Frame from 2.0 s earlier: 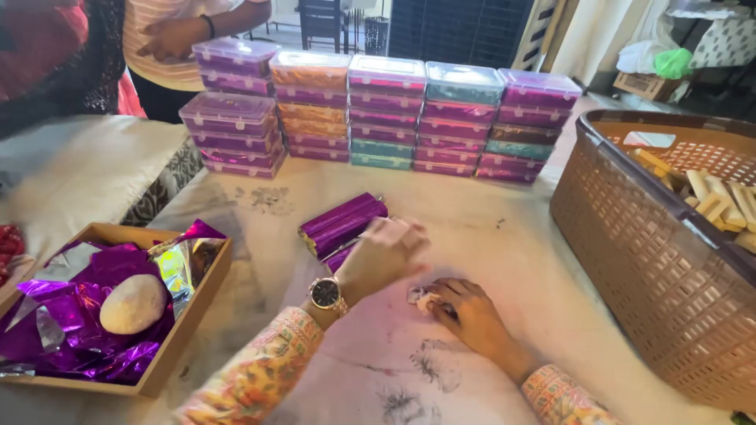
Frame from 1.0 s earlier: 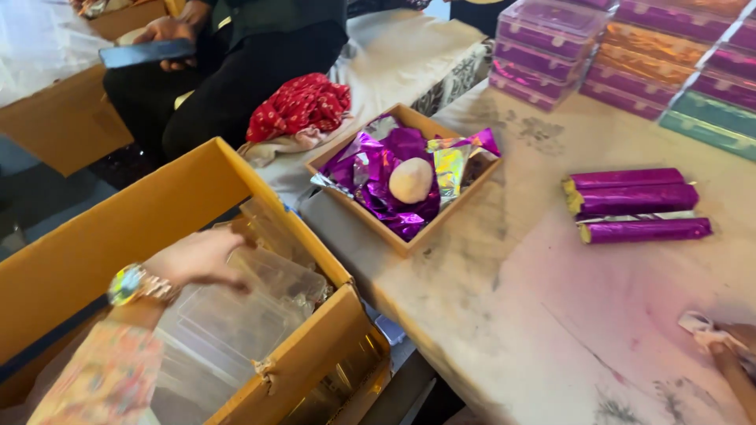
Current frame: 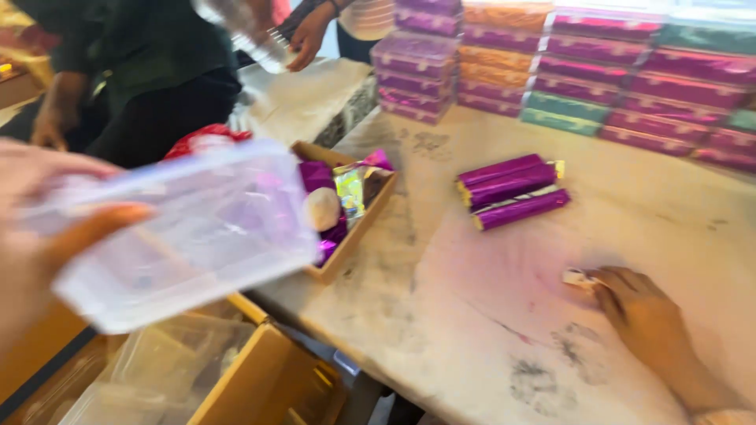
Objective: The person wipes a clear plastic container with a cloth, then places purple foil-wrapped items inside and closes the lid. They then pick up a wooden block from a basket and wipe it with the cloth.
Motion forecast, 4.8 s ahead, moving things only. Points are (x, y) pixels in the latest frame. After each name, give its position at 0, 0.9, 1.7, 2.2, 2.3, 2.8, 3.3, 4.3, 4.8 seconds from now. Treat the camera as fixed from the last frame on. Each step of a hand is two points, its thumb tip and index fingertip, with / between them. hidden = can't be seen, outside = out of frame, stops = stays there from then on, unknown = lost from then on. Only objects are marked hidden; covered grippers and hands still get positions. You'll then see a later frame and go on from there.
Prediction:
clear plastic hinged container: (183, 234) (644, 298) (621, 276) (668, 268) (664, 268) (646, 269) (663, 274) (634, 257) (630, 255)
small pale pink cloth: (579, 280) (750, 305) (658, 341) (627, 323) (621, 319) (592, 302) (605, 299) (649, 289) (617, 298)
left hand: (181, 256)/(159, 215) (663, 269)/(636, 242) (621, 233)/(608, 198) (687, 298)/(671, 226) (668, 301)/(663, 232) (601, 219)/(631, 199) (613, 287)/(611, 257) (587, 308)/(584, 253) (580, 313)/(578, 266)
right hand: (598, 294)/(597, 276) outside (648, 348)/(636, 325) (606, 313)/(616, 305) (600, 310)/(607, 303) (578, 311)/(579, 293) (619, 280)/(604, 300) (636, 296)/(641, 296) (613, 303)/(613, 297)

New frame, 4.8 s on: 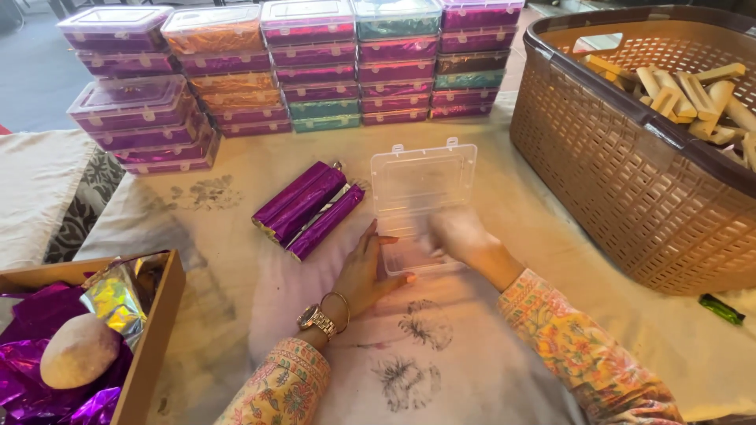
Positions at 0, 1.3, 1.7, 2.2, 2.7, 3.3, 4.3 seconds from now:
small pale pink cloth: (432, 246) hidden (394, 247) (453, 249) (414, 235) (395, 248) (428, 238)
left hand: (410, 279)/(393, 238) (410, 280)/(385, 231) (409, 280)/(378, 223) (408, 280)/(381, 225) stops
right hand: (431, 252)/(430, 247) (450, 222)/(449, 222) (401, 248)/(389, 244) (461, 248)/(458, 254) (419, 248)/(416, 246) (406, 251)/(395, 247) (426, 231)/(435, 235)

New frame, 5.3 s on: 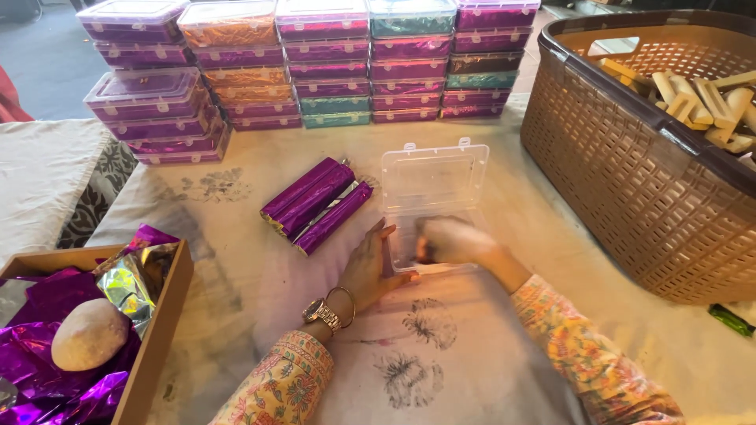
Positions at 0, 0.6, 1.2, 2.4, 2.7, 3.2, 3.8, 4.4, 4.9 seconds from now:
small pale pink cloth: (423, 250) (447, 251) (470, 251) (414, 252) (452, 251) (418, 234) (412, 251) (401, 249) (408, 250)
right hand: (430, 256)/(428, 252) (449, 226)/(451, 225) (465, 245)/(461, 248) (425, 257)/(416, 255) (461, 252)/(450, 251) (423, 237)/(427, 231) (419, 258)/(410, 255) (412, 255)/(403, 253) (443, 235)/(452, 231)

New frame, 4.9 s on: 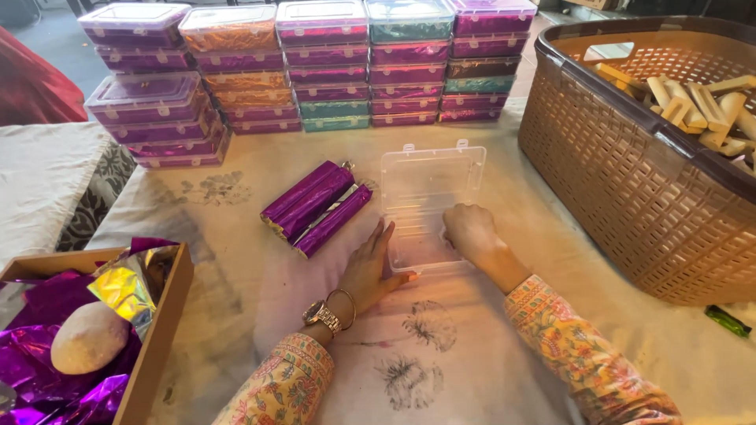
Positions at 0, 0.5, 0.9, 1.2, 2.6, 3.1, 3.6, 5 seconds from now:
small pale pink cloth: (409, 251) (415, 252) (426, 248) (412, 240) hidden (408, 250) hidden (403, 249)
right hand: (443, 237)/(451, 233) (425, 261)/(418, 261) (431, 261)/(421, 257) (413, 244)/(408, 236) (439, 228)/(435, 224) (415, 256)/(402, 255) (450, 254)/(443, 258) (411, 260)/(402, 259)

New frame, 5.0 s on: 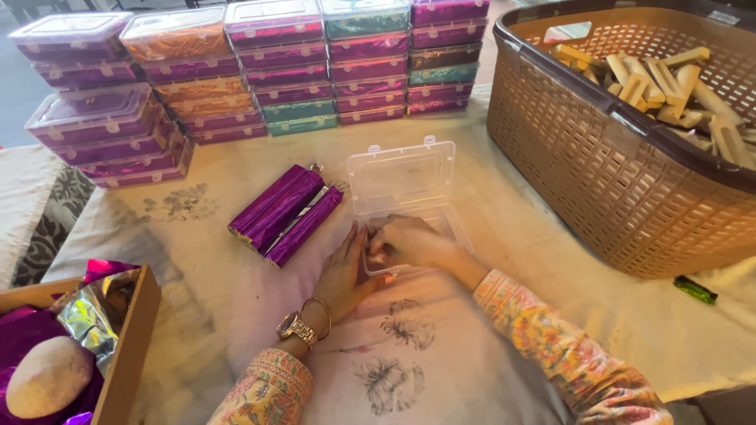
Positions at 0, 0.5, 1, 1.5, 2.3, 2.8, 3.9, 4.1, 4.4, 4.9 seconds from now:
small pale pink cloth: (378, 249) (459, 231) (495, 193) stops
rolled purple foil sheet: (263, 196) (263, 196) (263, 196) (263, 196) (275, 195) (278, 194) (266, 166) (312, 149) (370, 161) (383, 166)
left hand: (387, 281)/(363, 224) (386, 279)/(361, 223) (387, 278)/(360, 221) (262, 166)/(260, 169) (268, 208)/(258, 188) (272, 206)/(266, 187) (258, 179)/(217, 155) (297, 160)/(270, 139) (345, 165)/(333, 151) (356, 170)/(359, 161)
right hand: (387, 260)/(378, 260) (463, 226)/(450, 230) (453, 218)/(438, 200) (430, 261)/(410, 235) (421, 261)/(406, 239) (418, 264)/(406, 241) (409, 248)/(397, 228) (388, 207)/(379, 173) (393, 185)/(379, 145) (409, 176)/(385, 156)

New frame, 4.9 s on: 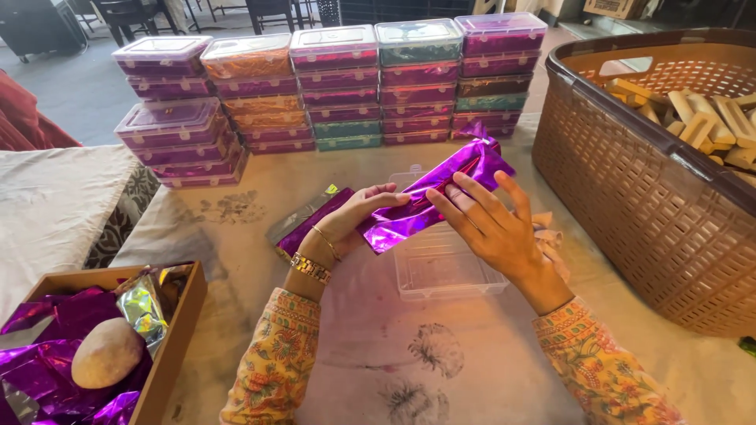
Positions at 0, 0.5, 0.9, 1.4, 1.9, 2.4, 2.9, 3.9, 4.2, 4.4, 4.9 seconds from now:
rolled purple foil sheet: (428, 197) (421, 208) (438, 214) (461, 235) (456, 232) (460, 260) (458, 269) (460, 276) (460, 268) stops
left hand: (399, 197)/(402, 187) (399, 189)/(413, 195) (429, 234)/(426, 210) (432, 242)/(435, 217) (435, 235)/(433, 216) (445, 260)/(443, 247) (439, 279)/(434, 266) (431, 295)/(423, 278) (419, 284)/(416, 270) stops
right hand: (453, 210)/(432, 189) (452, 215)/(433, 198) (454, 223)/(450, 212) (465, 232)/(467, 222) (466, 238)/(463, 219) (475, 259)/(471, 244) (472, 276)/(473, 259) (480, 281)/(475, 271) (516, 262)/(503, 243) (507, 261)/(500, 250) (483, 253)/(477, 240)

